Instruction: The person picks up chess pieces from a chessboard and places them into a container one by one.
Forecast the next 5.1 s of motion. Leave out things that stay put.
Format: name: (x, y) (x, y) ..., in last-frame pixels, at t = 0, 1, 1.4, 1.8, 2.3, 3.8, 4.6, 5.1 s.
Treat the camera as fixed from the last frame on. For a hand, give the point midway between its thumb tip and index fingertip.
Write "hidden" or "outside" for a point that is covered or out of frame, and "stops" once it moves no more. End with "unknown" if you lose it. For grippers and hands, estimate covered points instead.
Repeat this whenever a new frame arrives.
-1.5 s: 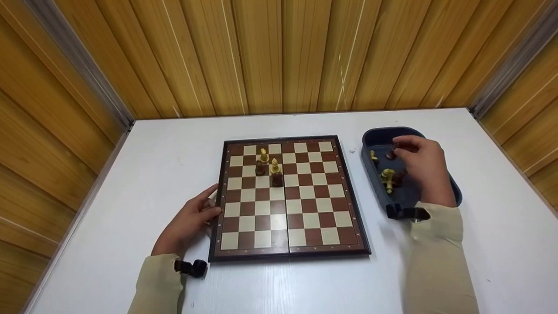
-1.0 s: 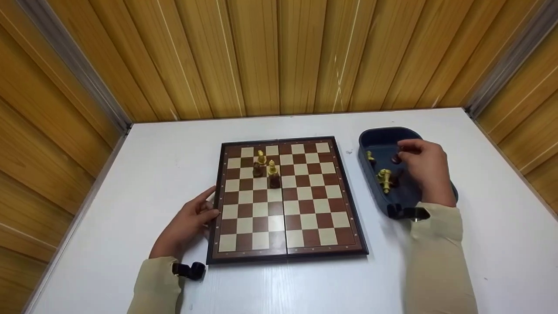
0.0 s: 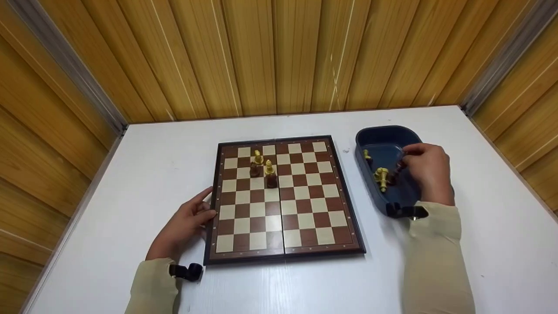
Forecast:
right hand: (409, 156) (394, 149) (384, 148) (373, 149) (358, 153) (319, 162) (304, 167) (295, 171)

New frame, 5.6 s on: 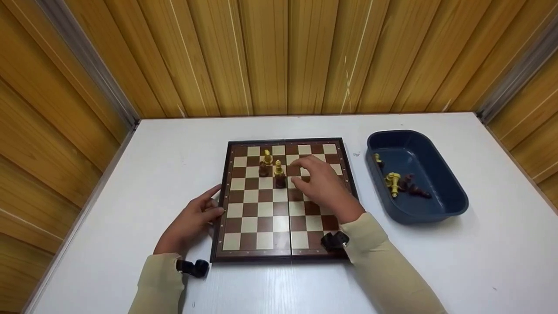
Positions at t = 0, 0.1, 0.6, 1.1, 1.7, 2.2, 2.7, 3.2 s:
dark brown chess rook: (280, 181) (280, 181) (280, 181) (280, 181) (281, 181) (281, 180) (286, 176) (293, 174)
right hand: (296, 175) (294, 176) (286, 174) (284, 178) (284, 178) (286, 175) (291, 173) (298, 170)

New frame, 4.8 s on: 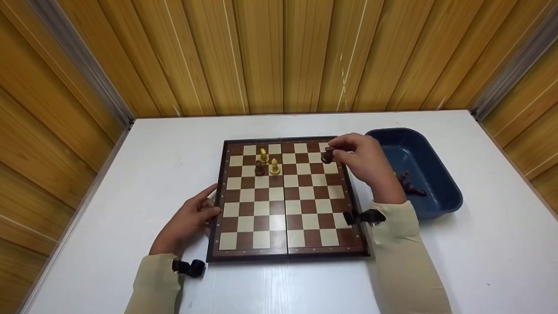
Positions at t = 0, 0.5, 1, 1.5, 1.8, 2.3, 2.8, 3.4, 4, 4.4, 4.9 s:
dark brown chess rook: (328, 155) (341, 150) (355, 147) (366, 144) (371, 143) (378, 144) (386, 145) (388, 150) (389, 155) (388, 157) hidden
right hand: (338, 151) (352, 146) (366, 143) (377, 140) (383, 140) (390, 140) (397, 142) (399, 146) stops

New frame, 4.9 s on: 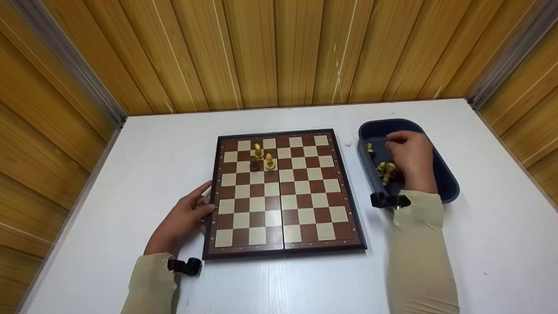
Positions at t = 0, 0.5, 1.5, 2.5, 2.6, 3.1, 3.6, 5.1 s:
right hand: (394, 141) (388, 140) (369, 139) (340, 142) (338, 142) (329, 144) (318, 146) (277, 155)

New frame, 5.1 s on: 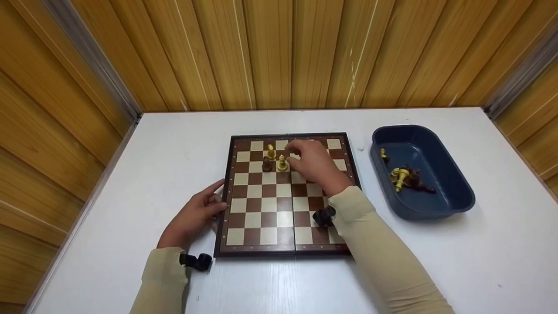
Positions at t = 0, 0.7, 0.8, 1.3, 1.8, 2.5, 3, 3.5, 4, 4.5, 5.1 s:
cream chess bishop: (282, 163) (281, 163) (281, 163) (282, 164) (284, 159) (292, 163) (300, 166) (304, 169) (313, 165) (321, 162) (332, 162)
right hand: (291, 157) (284, 160) (284, 160) (285, 160) (286, 156) (295, 158) (304, 163) (307, 166) (316, 164) (325, 159) (336, 159)

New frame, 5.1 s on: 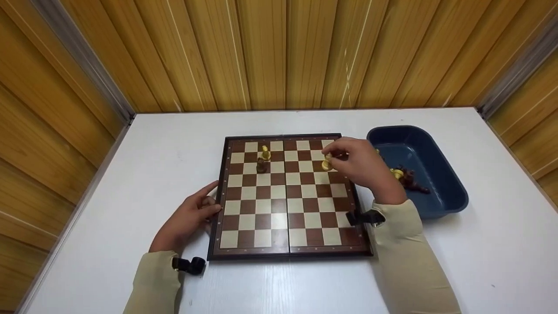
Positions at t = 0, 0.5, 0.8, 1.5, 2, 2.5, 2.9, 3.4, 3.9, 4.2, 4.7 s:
cream chess bishop: (327, 162) (341, 159) (347, 157) (360, 152) (369, 148) (376, 147) (381, 147) (388, 144) (389, 148) (391, 149) (392, 152)
right hand: (331, 159) (345, 155) (352, 152) (365, 147) (375, 143) (383, 141) (390, 140) (395, 141) (398, 142) (400, 144) (400, 146)

